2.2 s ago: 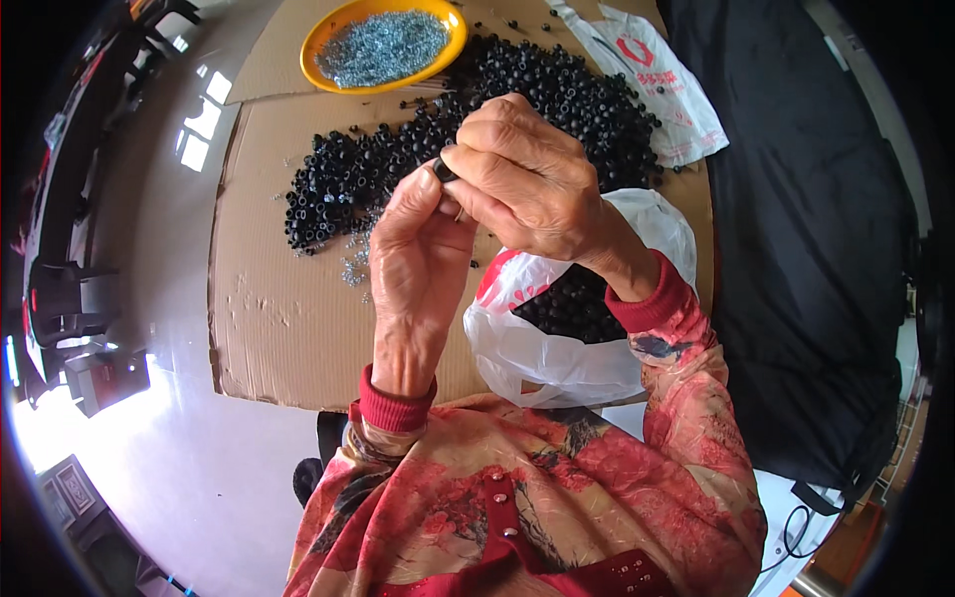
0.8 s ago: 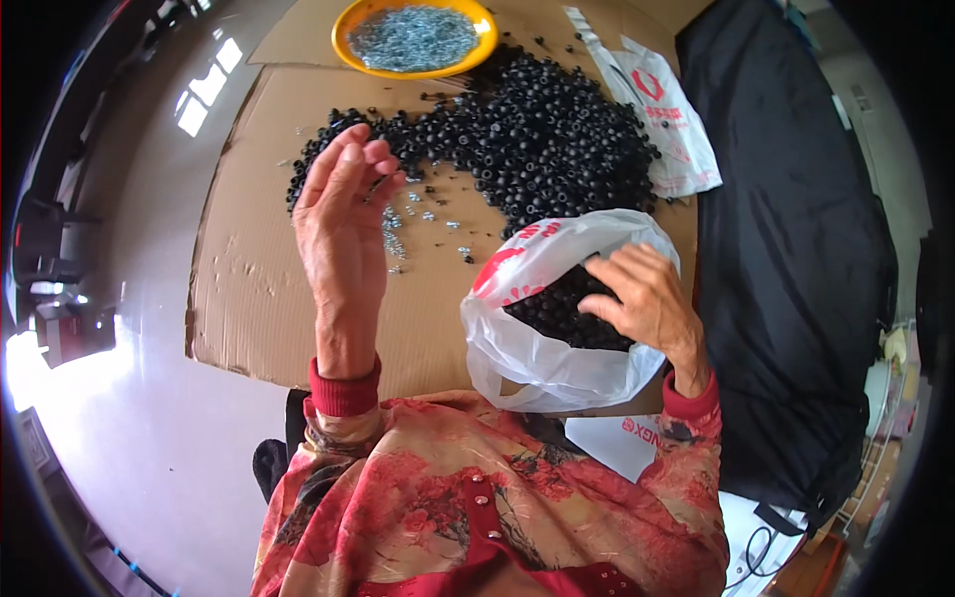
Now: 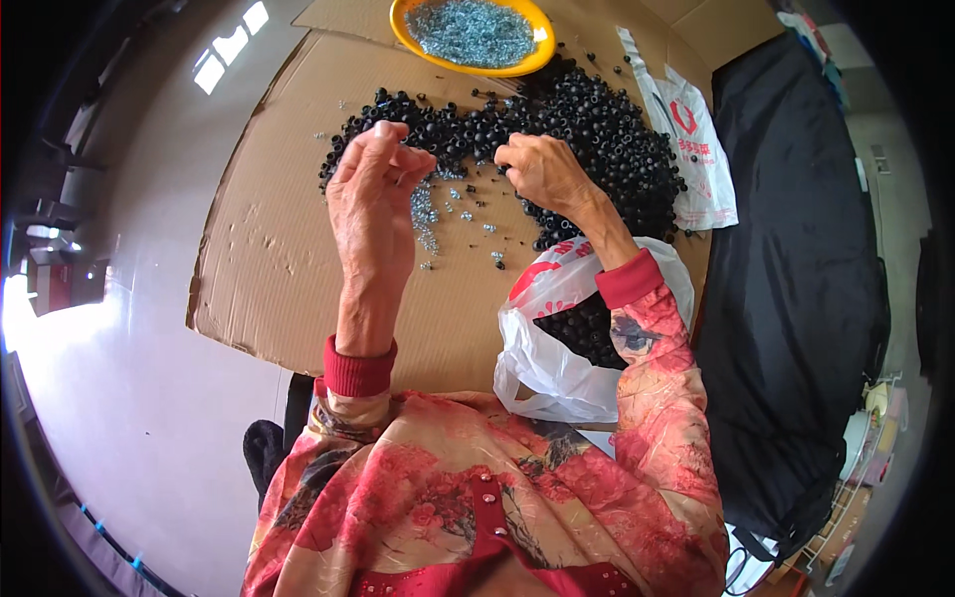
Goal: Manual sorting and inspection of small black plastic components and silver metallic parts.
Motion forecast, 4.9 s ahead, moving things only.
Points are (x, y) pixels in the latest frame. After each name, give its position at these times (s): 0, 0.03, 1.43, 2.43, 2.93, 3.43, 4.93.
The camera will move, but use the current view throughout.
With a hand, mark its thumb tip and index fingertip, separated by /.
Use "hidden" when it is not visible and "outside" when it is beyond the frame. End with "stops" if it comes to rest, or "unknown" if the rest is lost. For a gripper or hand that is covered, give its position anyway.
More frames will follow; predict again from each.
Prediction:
black plastic cap: hidden hidden (510, 176) (504, 174) (425, 135) (399, 129) (468, 157)
left hand: (377, 132)/(397, 130) (382, 131)/(401, 129) (489, 171)/(506, 177) (482, 168)/(499, 176) (408, 133)/(430, 136) (375, 130)/(405, 129) (453, 159)/(473, 147)
right hand: (511, 165)/(509, 162) (509, 167)/(508, 166) (521, 181)/(537, 163) (519, 180)/(528, 177) (506, 174)/(509, 174) (473, 211)/(477, 205) (480, 157)/(480, 144)

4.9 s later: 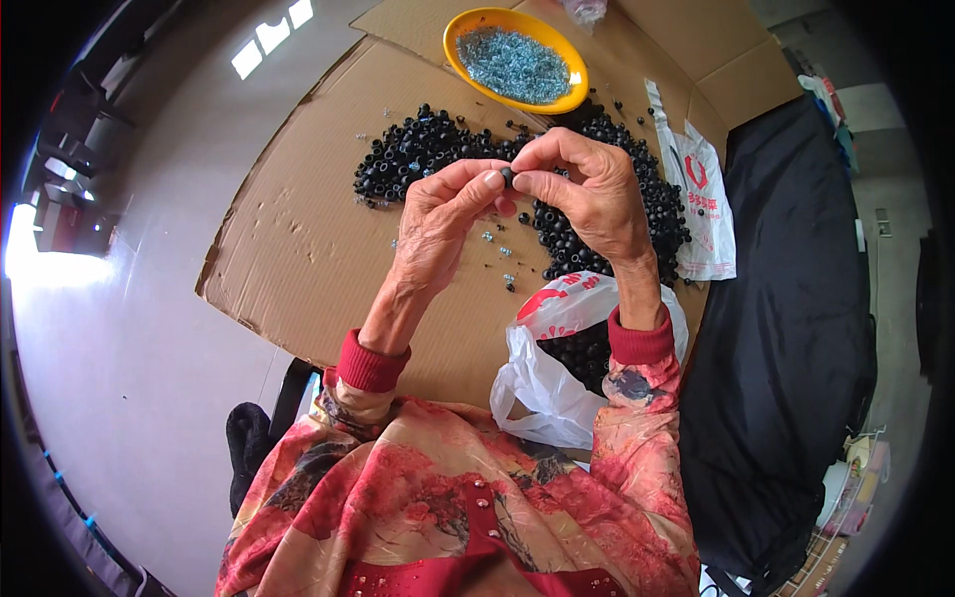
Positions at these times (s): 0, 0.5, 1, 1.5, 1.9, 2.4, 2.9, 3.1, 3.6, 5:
black plastic cap: (506, 176) (496, 169) (453, 150) (458, 148) (464, 152) (517, 182) (539, 178) (527, 186) (529, 180) (549, 185)
small black plastic insert: hidden hidden hidden hidden hidden (541, 175) (567, 172) (546, 177) (562, 175) (563, 182)
left hand: (493, 176)/(510, 169) (480, 167)/(501, 166) (439, 146)/(461, 145) (440, 149)/(463, 145) (448, 153)/(474, 153) (499, 180)/(524, 177) (521, 177)/(546, 172) (504, 180)/(528, 178) (511, 177)/(536, 173) (526, 184)/(548, 183)
right hand: (518, 178)/(519, 166) (507, 181)/(503, 157) (526, 190)/(521, 188) (499, 210)/(503, 207) (506, 210)/(512, 208) (541, 187)/(543, 171) (572, 179)/(563, 164) (548, 183)/(540, 168) (565, 182)/(562, 169) (567, 188)/(571, 171)

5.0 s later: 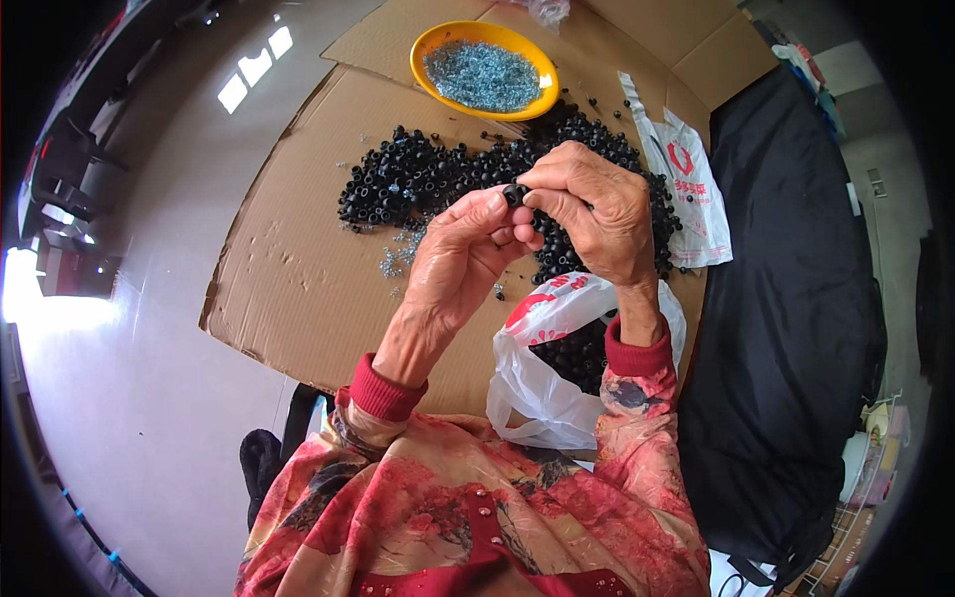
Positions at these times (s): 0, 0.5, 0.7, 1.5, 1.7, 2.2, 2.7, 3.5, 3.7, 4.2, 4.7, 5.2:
black plastic cap: (512, 196) (512, 184) (515, 181) (504, 181) (507, 180) (506, 181) (507, 190) (511, 191) (567, 210) hidden hidden hidden
left hand: (489, 197)/(512, 193) (486, 187)/(506, 184) (493, 187)/(511, 177) (478, 189)/(496, 168) (487, 190)/(504, 165) (483, 191)/(500, 177) (487, 193)/(506, 185) (478, 189)/(508, 189) (472, 175)/(512, 177) (406, 168)/(436, 166) (310, 168)/(341, 177) (372, 244)/(382, 243)
right hand: (529, 196)/(529, 179) (530, 182)/(529, 166) (534, 176)/(533, 163) (529, 193)/(536, 169) (518, 203)/(527, 166) (519, 195)/(524, 162) (521, 204)/(524, 178) (517, 207)/(528, 184) (574, 224)/(586, 201) (611, 332)/(620, 305) (525, 196)/(515, 189) (505, 253)/(507, 250)

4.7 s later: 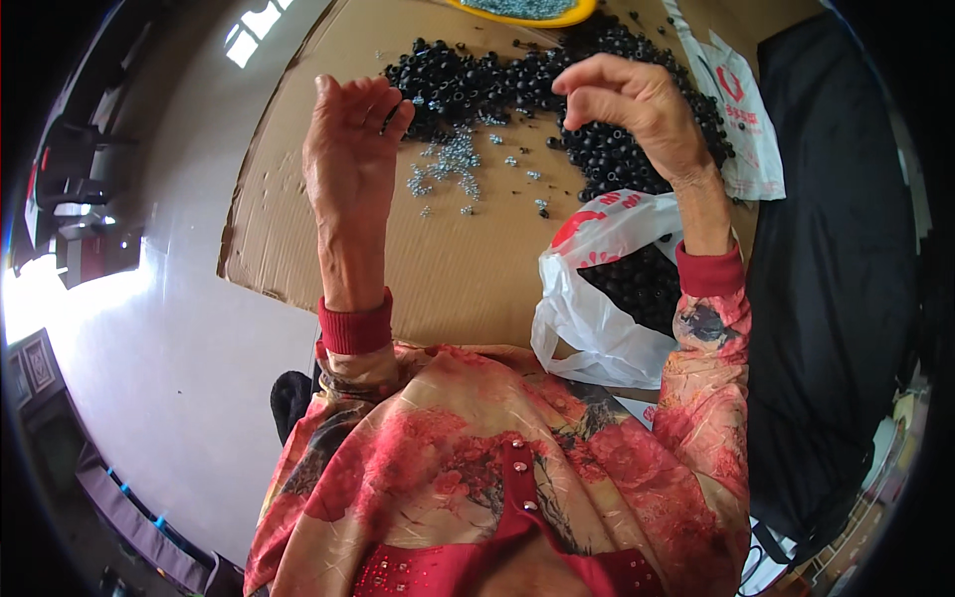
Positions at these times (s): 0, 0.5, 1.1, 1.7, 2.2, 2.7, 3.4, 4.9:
left hand: (318, 86)/(354, 90) (398, 161)/(410, 160) (508, 256)/(509, 230) (485, 242)/(480, 215) (479, 313)/(485, 297) (523, 348)/(524, 337) (487, 203)/(481, 172) (522, 263)/(525, 239)
right hand: (572, 98)/(559, 92) (549, 168)/(551, 165) (540, 169)/(534, 161) (541, 149)/(534, 144) (556, 302)/(558, 292) (552, 297)/(559, 291) (543, 200)/(541, 183) (529, 169)/(523, 165)

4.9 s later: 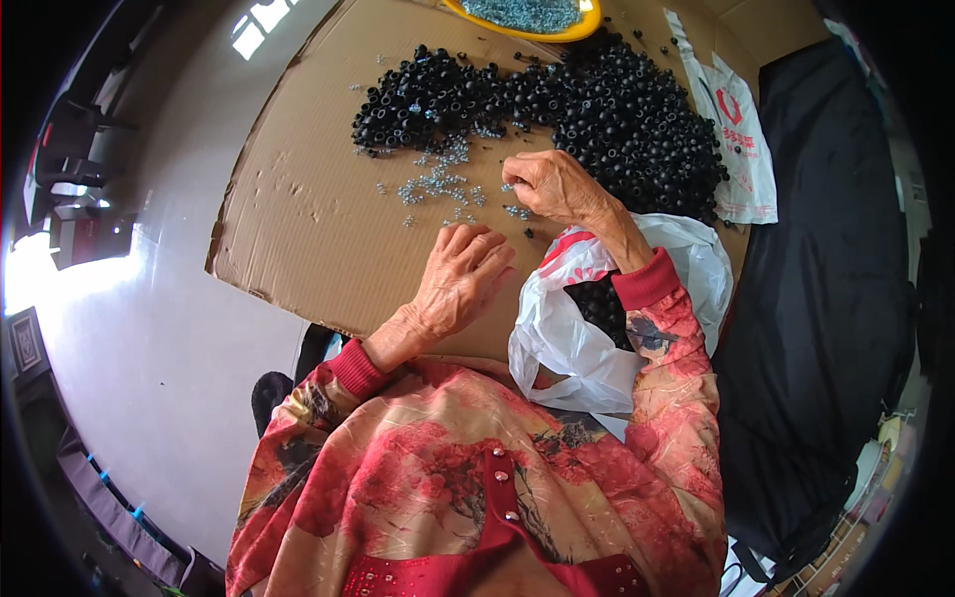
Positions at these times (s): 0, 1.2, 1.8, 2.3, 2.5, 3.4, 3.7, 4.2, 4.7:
left hand: (508, 277)/(512, 253) (475, 251)/(468, 220) (479, 265)/(470, 236) (511, 305)/(508, 287) (512, 305)/(509, 290) (409, 203)/(409, 195) (406, 198)/(405, 194) (405, 197)/(406, 193) (407, 197)/(407, 176)
right hand: (520, 182)/(515, 179) (491, 175)/(487, 174) (490, 167)/(467, 162) (483, 169)/(481, 168) (441, 189)/(449, 183) (530, 168)/(527, 163) (523, 189)/(520, 182) (520, 171)/(515, 169) (526, 181)/(524, 178)

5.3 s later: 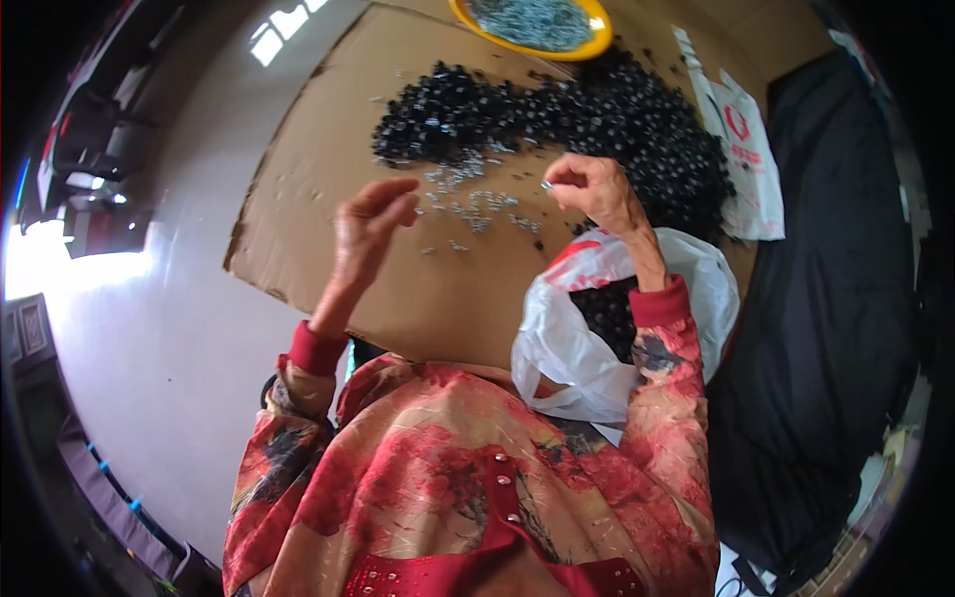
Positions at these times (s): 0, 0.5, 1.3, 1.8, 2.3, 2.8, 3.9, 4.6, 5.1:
bunch of small silver springs: hidden (485, 201) (425, 200) (477, 216) (410, 233) (494, 243) (430, 213) (400, 189) (441, 214)
left hand: (409, 200)/(413, 191) (471, 152)/(499, 167) (394, 154)/(449, 157) (476, 183)/(497, 188) (414, 200)/(432, 197) (490, 212)/(514, 220) (427, 182)/(450, 184) (393, 154)/(418, 155) (442, 185)/(465, 191)
right hand: (554, 191)/(550, 186) (531, 178)/(525, 169) (517, 195)/(518, 186) (562, 156)/(560, 151) (527, 220)/(528, 215) (523, 223)/(520, 212) (499, 150)/(503, 149) (533, 216)/(531, 211) (525, 171)/(520, 160)

